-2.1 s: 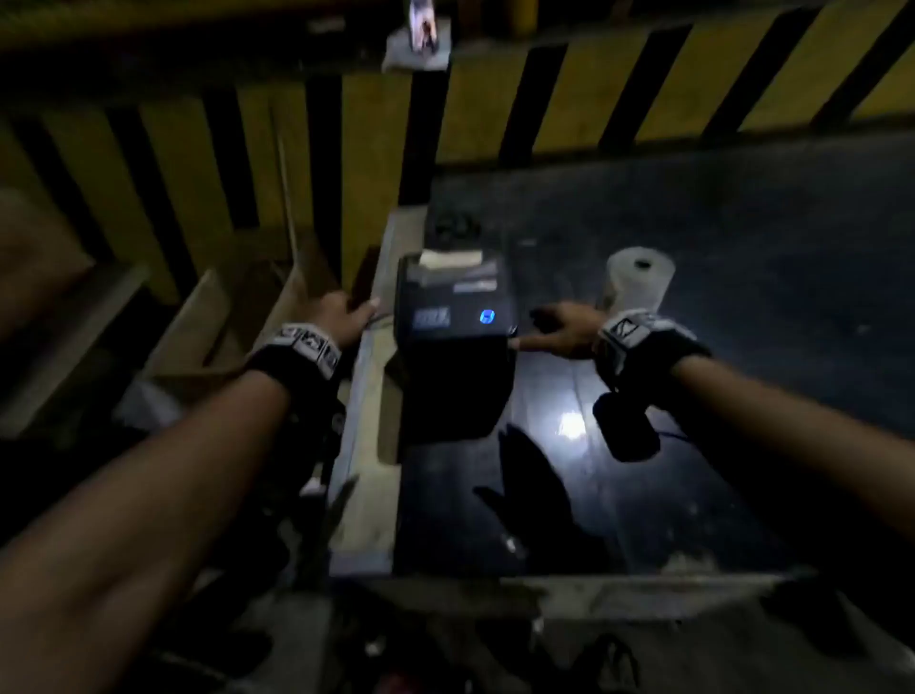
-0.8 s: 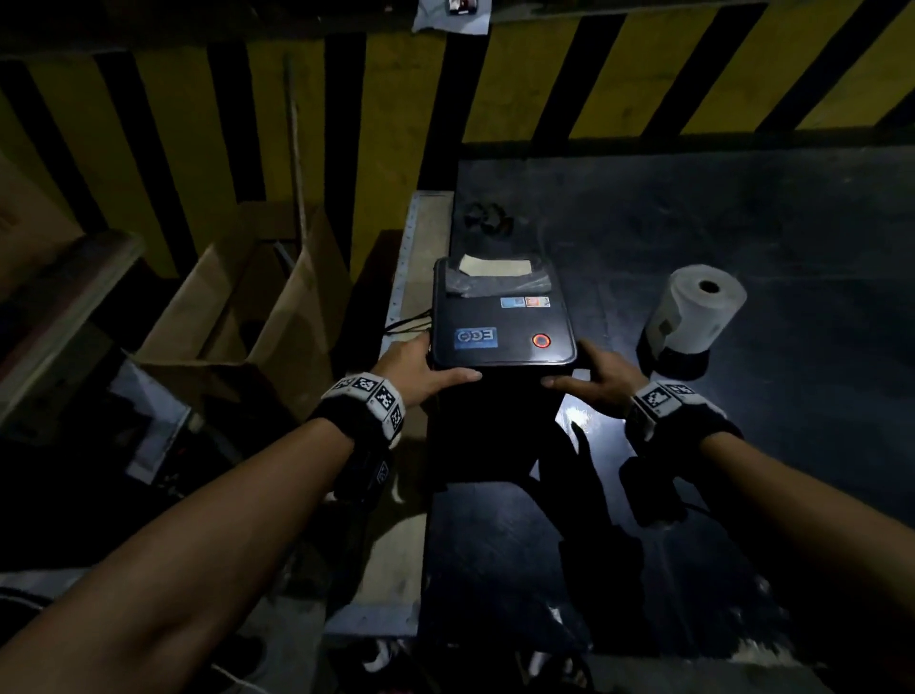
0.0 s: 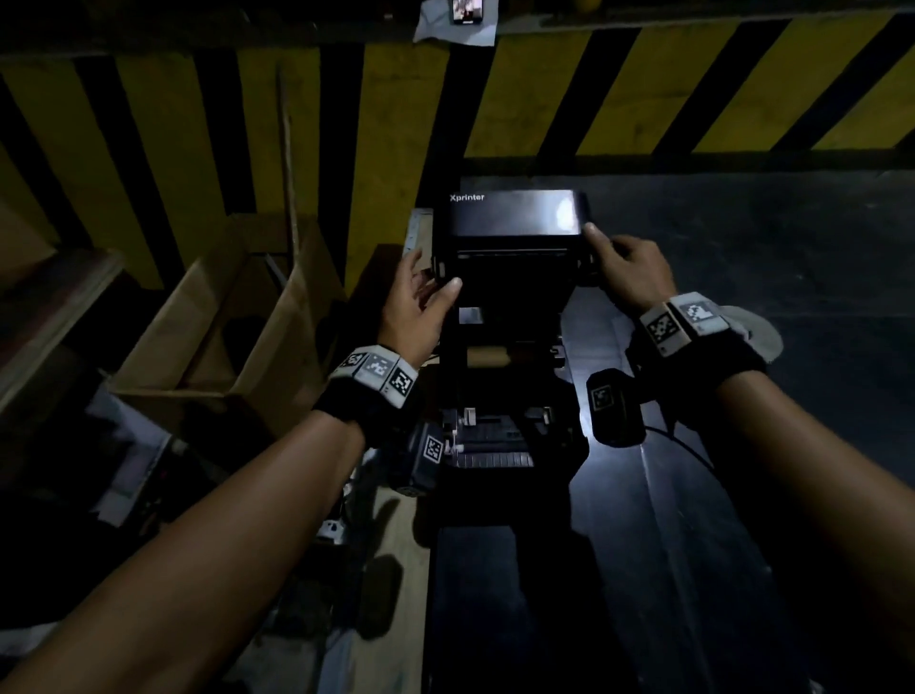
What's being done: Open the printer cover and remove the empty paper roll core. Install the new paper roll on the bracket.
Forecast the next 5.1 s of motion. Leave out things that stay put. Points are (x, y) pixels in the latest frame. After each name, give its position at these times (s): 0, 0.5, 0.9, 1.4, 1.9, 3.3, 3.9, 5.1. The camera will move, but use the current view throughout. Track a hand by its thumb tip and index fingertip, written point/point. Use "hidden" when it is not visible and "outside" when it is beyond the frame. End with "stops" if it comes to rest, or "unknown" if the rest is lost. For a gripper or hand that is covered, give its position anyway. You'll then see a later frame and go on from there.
brown cardboard roll core: (497, 355) (497, 355) (502, 355) (585, 356) (755, 460) (694, 499) (713, 499) (713, 499)
black roll holder spindle: hidden (544, 354) (541, 354) (633, 356) (821, 473) (821, 520) (871, 497) (871, 497)
white paper roll: (755, 335) (755, 335) (755, 335) (755, 335) (755, 335) (755, 335) (730, 348) (741, 350)
left hand: (458, 283)/(422, 252) (467, 326)/(443, 298) (471, 351)/(462, 354) (541, 333)/(532, 356) (689, 446)/(688, 454) (662, 512)/(651, 497) (678, 374)/(690, 359) (767, 326)/(718, 311)
right hand: (584, 225)/(581, 264) (563, 302)/(569, 301) (538, 364)/(539, 347) (642, 356)/(625, 340) (815, 461)/(798, 459) (857, 495)/(850, 510) (741, 342)/(748, 333) (764, 366)/(760, 346)

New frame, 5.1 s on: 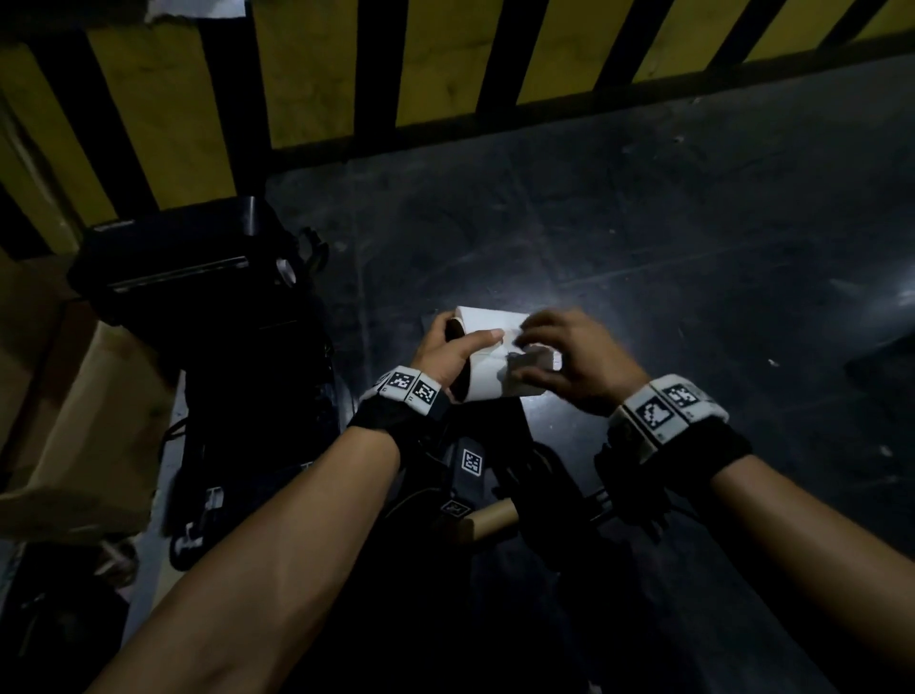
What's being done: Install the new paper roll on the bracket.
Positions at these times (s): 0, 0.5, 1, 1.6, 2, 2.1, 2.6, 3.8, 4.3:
black roll holder spindle: (600, 504) (600, 504) (600, 504) (604, 506) (607, 526) (621, 516) (661, 361) (639, 422) (670, 492)
white paper roll: (500, 353) (483, 359) (489, 358) (486, 366) (499, 377) (504, 375) (522, 361) (538, 390) (573, 435)
small piece of white tape: (512, 343) (548, 336) (554, 369) (560, 405) stops
left hand: (510, 328)/(480, 311) (488, 341)/(461, 324) (500, 350)/(472, 319) (498, 360)/(463, 327) (505, 373)/(473, 344) (510, 377)/(479, 341) (507, 368)/(495, 322) (525, 406)/(521, 346) (466, 479)/(450, 436)
right hand: (518, 370)/(519, 345) (548, 334)/(549, 337) (555, 418)/(571, 410) (628, 453)/(640, 454) (625, 483)/(628, 475) (643, 474)/(646, 465) (690, 344)/(694, 335) (583, 356)/(568, 343) (607, 404)/(591, 401)

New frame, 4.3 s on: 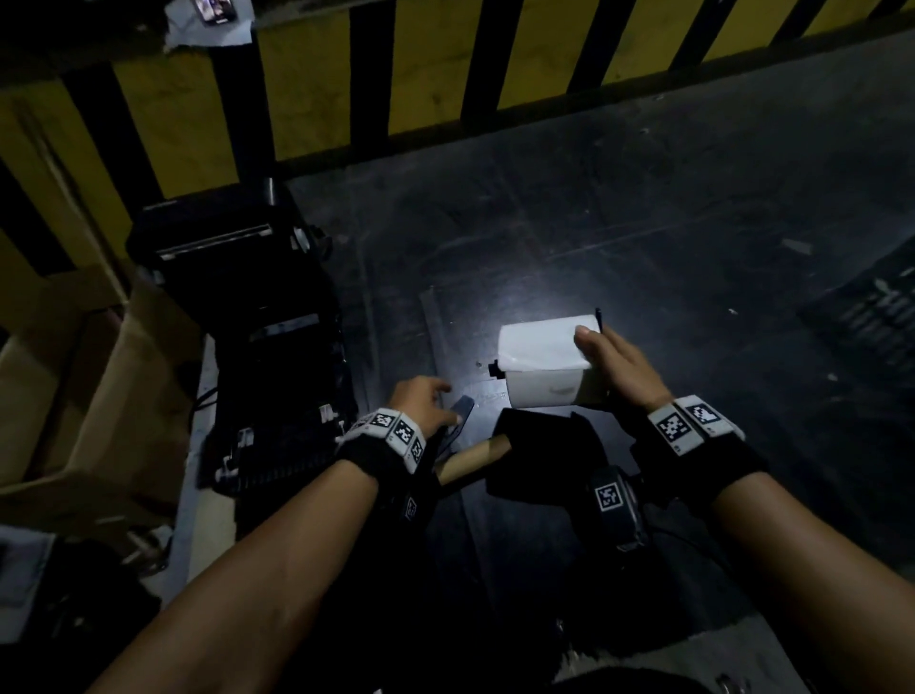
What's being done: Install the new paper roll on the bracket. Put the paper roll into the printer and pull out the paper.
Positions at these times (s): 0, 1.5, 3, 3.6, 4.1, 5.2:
black roll holder spindle: (599, 336) (592, 347) (294, 314) (301, 331) (318, 342) (323, 347)
black spindle end guide: (457, 416) (484, 334) (192, 349) (203, 357) (222, 359) hidden
white paper roll: (549, 361) (535, 363) (254, 333) (260, 345) (276, 357) (272, 365)
left hand: (463, 416)/(447, 385) (467, 344)/(478, 337) (223, 352)/(232, 334) (236, 366)/(237, 346) (252, 378)/(246, 352) (253, 397)/(227, 393)
right hand: (573, 326)/(561, 328) (564, 335)/(551, 337) (305, 309)/(301, 305) (305, 333)/(314, 327) (323, 345)/(324, 341) (304, 384)/(323, 385)

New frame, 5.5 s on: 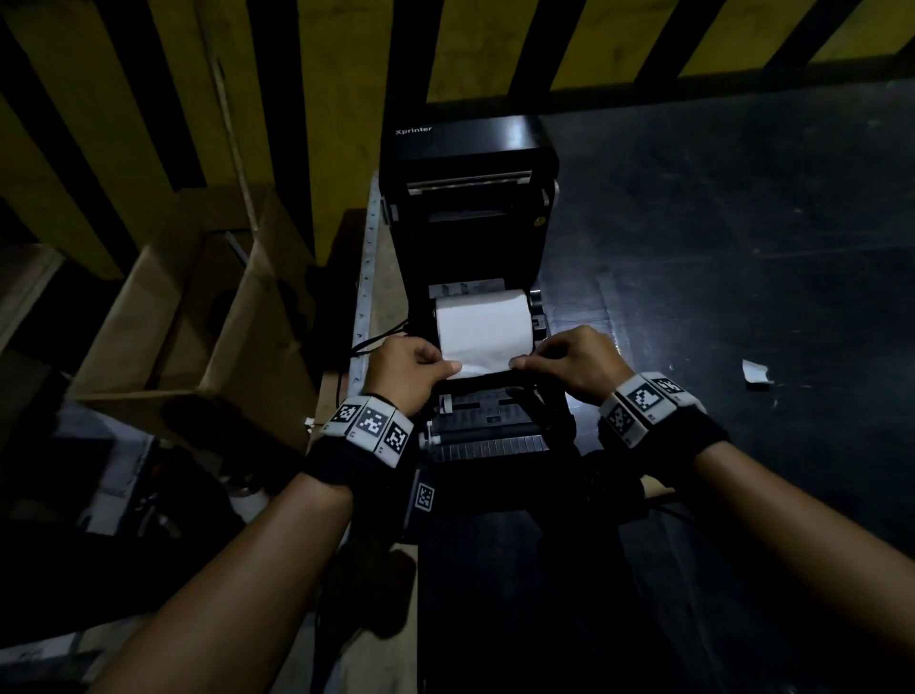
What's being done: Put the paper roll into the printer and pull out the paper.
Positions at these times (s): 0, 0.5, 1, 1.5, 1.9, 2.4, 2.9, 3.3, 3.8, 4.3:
left hand: (461, 361)/(446, 363) (455, 364)/(440, 384) (456, 372)/(437, 392) (458, 388)/(438, 398) (458, 387)/(443, 392) (456, 387)/(442, 392) (456, 391)/(434, 393) (471, 405)/(462, 384) (473, 414)/(467, 413) (482, 424)/(472, 421)
right hand: (512, 361)/(524, 365) (516, 365)/(528, 368) (516, 374)/(526, 376) (517, 372)/(528, 377) (517, 372)/(523, 373) (523, 372)/(526, 372) (522, 375)/(527, 377) (521, 382)/(528, 379) (509, 416)/(520, 403) (512, 422)/(514, 421)

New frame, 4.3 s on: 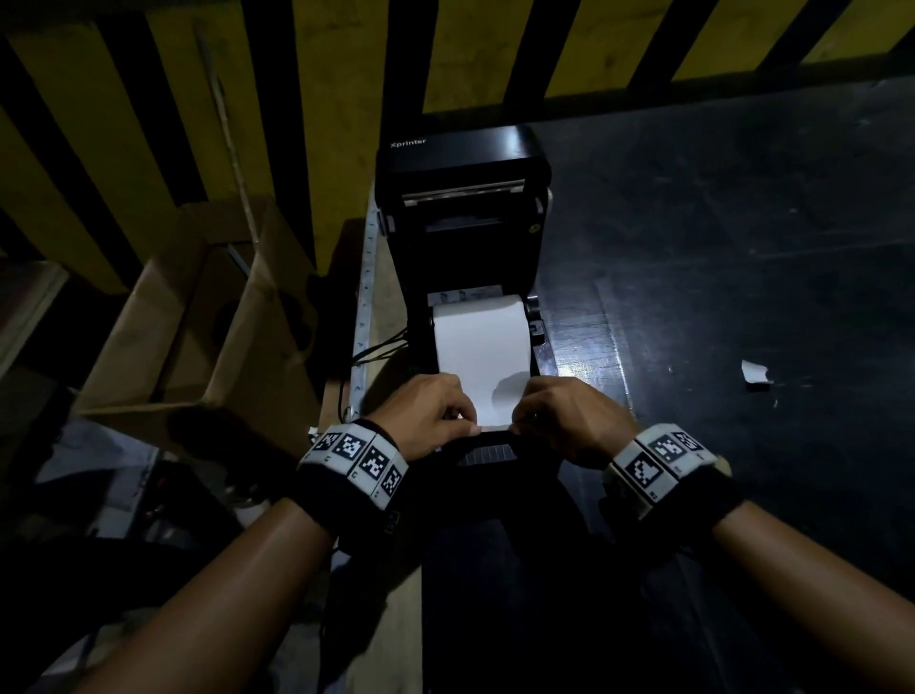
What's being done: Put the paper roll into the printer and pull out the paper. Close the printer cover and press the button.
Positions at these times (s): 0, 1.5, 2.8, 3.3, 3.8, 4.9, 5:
black printer cover: (463, 203) (463, 203) (488, 302) (488, 359) stops
white paper roll: (480, 338) (484, 353) (488, 379) hidden hidden hidden hidden
left hand: (482, 430)/(472, 428) (496, 528)/(482, 507) (436, 330)/(413, 289) (471, 434)/(439, 360) (474, 454)/(431, 354) stops
right hand: (511, 428)/(514, 427) (541, 526)/(533, 510) (558, 310)/(561, 272) (543, 422)/(553, 353) (542, 430)/(564, 334) (542, 432)/(566, 341) (546, 428)/(567, 341)

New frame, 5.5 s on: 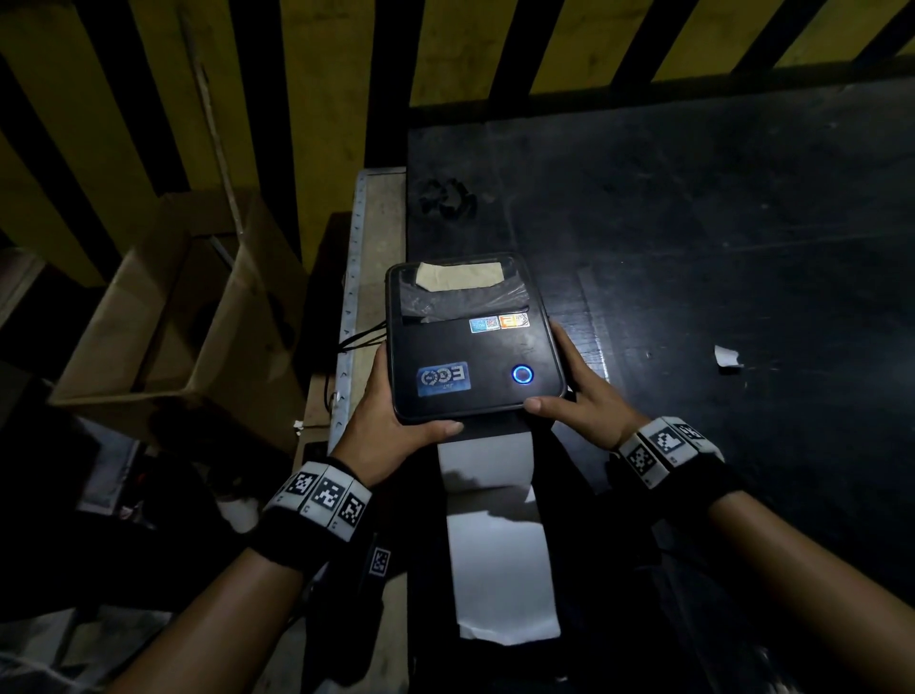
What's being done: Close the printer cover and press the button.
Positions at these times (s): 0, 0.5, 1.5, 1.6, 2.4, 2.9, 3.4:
right hand: (525, 403)/(546, 319) (523, 398)/(546, 321) (524, 394)/(540, 321) (526, 392)/(542, 322) (523, 391)/(542, 322) (525, 391)/(542, 325) (526, 391)/(534, 334)

